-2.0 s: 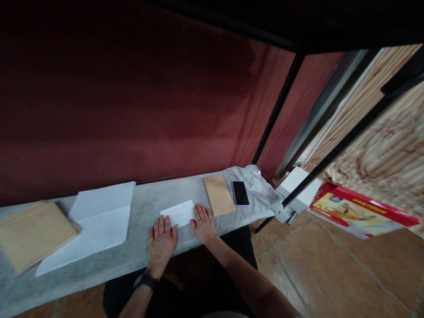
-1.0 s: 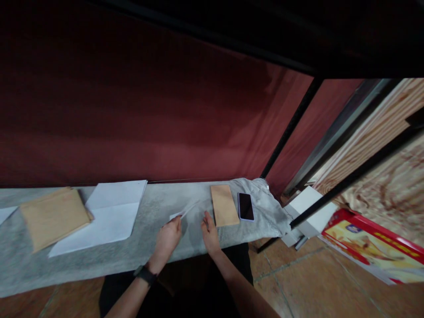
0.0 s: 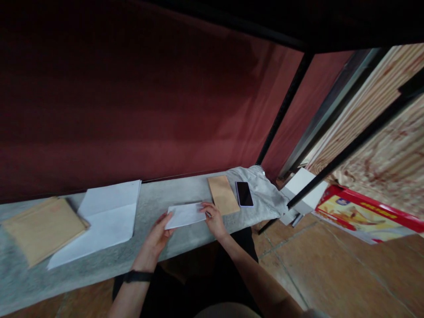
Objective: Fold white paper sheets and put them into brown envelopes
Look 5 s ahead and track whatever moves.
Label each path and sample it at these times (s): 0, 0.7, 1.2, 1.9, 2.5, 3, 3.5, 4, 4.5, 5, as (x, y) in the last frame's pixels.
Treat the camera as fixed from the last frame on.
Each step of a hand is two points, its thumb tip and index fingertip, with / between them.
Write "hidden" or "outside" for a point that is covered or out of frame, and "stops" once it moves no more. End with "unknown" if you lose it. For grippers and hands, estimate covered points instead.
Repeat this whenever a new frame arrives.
left hand: (171, 213)/(174, 212) (172, 217)/(168, 210) (190, 226)/(184, 214) (198, 216)/(198, 206) (188, 220)/(184, 209) (185, 220)/(177, 210) (190, 228)/(189, 215) (196, 223)/(195, 213) (183, 220)/(180, 210) (182, 218)/(176, 208)
right hand: (205, 214)/(198, 213) (190, 230)/(190, 217) (193, 229)/(193, 215) (198, 233)/(197, 220) (194, 219)/(194, 209) (194, 218)/(197, 206) (195, 233)/(195, 219) (199, 237)/(199, 222) (194, 224)/(194, 213) (195, 225)/(197, 211)

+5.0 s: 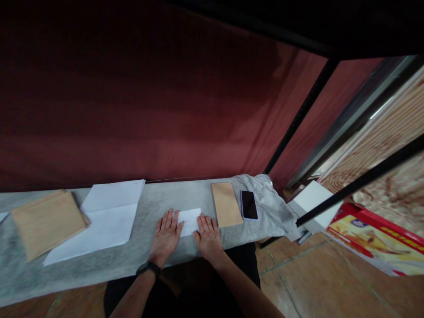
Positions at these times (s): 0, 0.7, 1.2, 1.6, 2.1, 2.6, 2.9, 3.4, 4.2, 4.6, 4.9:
left hand: (181, 225)/(177, 213) (188, 238)/(185, 223) (186, 241)/(188, 228) (178, 237)/(187, 229) (179, 235)/(186, 227) (177, 237)/(184, 227) (176, 235)/(182, 225) (177, 223)/(175, 226) (194, 232)/(196, 220) (200, 230)/(202, 219) (189, 230)/(187, 217)
right hand: (194, 233)/(197, 219) (195, 239)/(197, 224) (196, 238)/(197, 224) (198, 235)/(197, 223) (195, 233)/(192, 225) (196, 233)/(191, 225) (195, 230)/(189, 225) (203, 212)/(201, 202) (193, 236)/(194, 222) (197, 247)/(200, 231) (196, 246)/(201, 229)

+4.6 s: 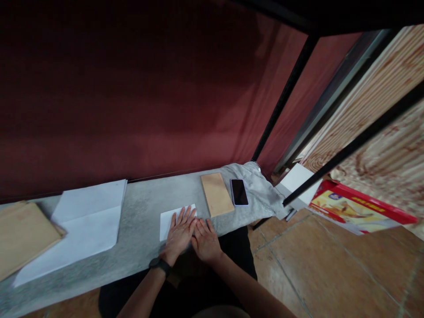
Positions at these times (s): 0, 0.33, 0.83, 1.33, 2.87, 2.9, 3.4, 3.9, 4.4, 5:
left hand: (192, 223)/(194, 212) (181, 225)/(178, 212) (176, 230)/(169, 217) (171, 237)/(179, 226) (164, 225)/(164, 224) (164, 226)/(164, 224) (185, 227)/(184, 216) (174, 228)/(168, 215) (175, 226)/(168, 215) (179, 238)/(178, 223)
right hand: (190, 239)/(192, 224) (189, 239)/(193, 222) (185, 233)/(187, 219) (185, 233)/(186, 219) (190, 220)/(189, 208) (188, 224)/(187, 212) (186, 236)/(184, 223) (183, 225)/(187, 212) (186, 230)/(190, 214) (187, 236)/(192, 219)

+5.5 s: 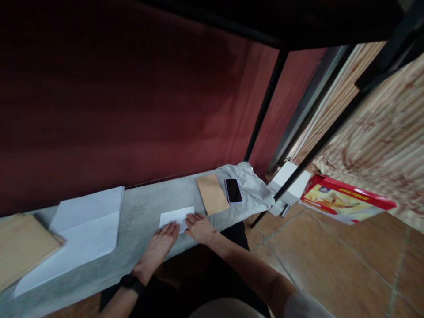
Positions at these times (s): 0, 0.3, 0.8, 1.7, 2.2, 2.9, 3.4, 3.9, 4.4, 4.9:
folded white paper sheet: (177, 220) (177, 216) (176, 219) (176, 219) (174, 220) (177, 209) (180, 208) (179, 217) stops
left hand: (170, 236)/(179, 227) (175, 232)/(180, 223) (173, 234)/(167, 222) (170, 225)/(164, 215) (164, 221)/(161, 214) (164, 209)/(167, 209) (176, 219)/(172, 219) (166, 221)/(163, 222) (168, 226)/(165, 226) (179, 222)/(177, 214)
right hand: (184, 231)/(185, 221) (183, 228)/(182, 221) (185, 230)/(188, 214) (182, 219)/(187, 205) (182, 218)/(186, 205) (182, 214)/(177, 207) (185, 213)/(185, 212) (191, 208)/(189, 204) (184, 229)/(184, 217) (186, 225)/(187, 213)

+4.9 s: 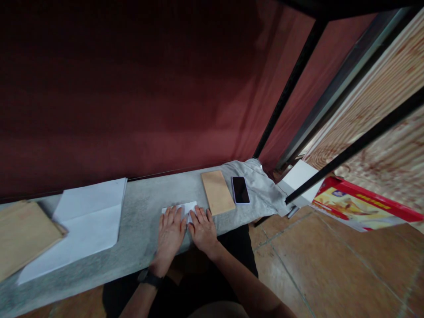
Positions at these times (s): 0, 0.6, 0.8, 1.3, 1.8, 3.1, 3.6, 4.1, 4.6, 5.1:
left hand: (181, 222)/(180, 213) (176, 219)/(174, 210) (169, 214)/(171, 207) (167, 211)/(169, 212) (178, 222)/(177, 211) (177, 241)/(180, 226) (184, 231)/(181, 217) (176, 222)/(174, 212) (170, 207)/(172, 206) (174, 232)/(179, 225)
right hand: (189, 225)/(190, 212) (182, 224)/(185, 211) (181, 225)/(185, 210) (182, 224)/(185, 211) (182, 223)/(185, 209) (187, 225)/(190, 210) (189, 230)/(190, 216) (188, 231)/(191, 216) (194, 227)/(194, 213) (200, 225)/(197, 213)

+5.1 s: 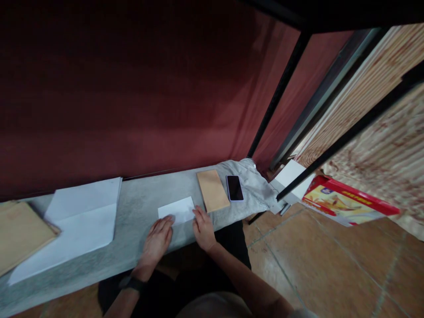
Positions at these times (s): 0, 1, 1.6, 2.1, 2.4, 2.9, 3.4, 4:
left hand: (171, 229)/(176, 222) (175, 219)/(168, 208) (175, 220)/(166, 209) (184, 222)/(181, 212) (184, 218)/(182, 208) (175, 220)/(172, 208) (168, 223)/(161, 211) (181, 230)/(177, 217)
right hand: (196, 222)/(193, 210) (180, 214)/(188, 200) (184, 223)/(192, 208) (187, 223)/(192, 208) (186, 223)/(192, 209) (179, 217)/(182, 205) (185, 220)/(192, 206) (186, 227)/(193, 210)

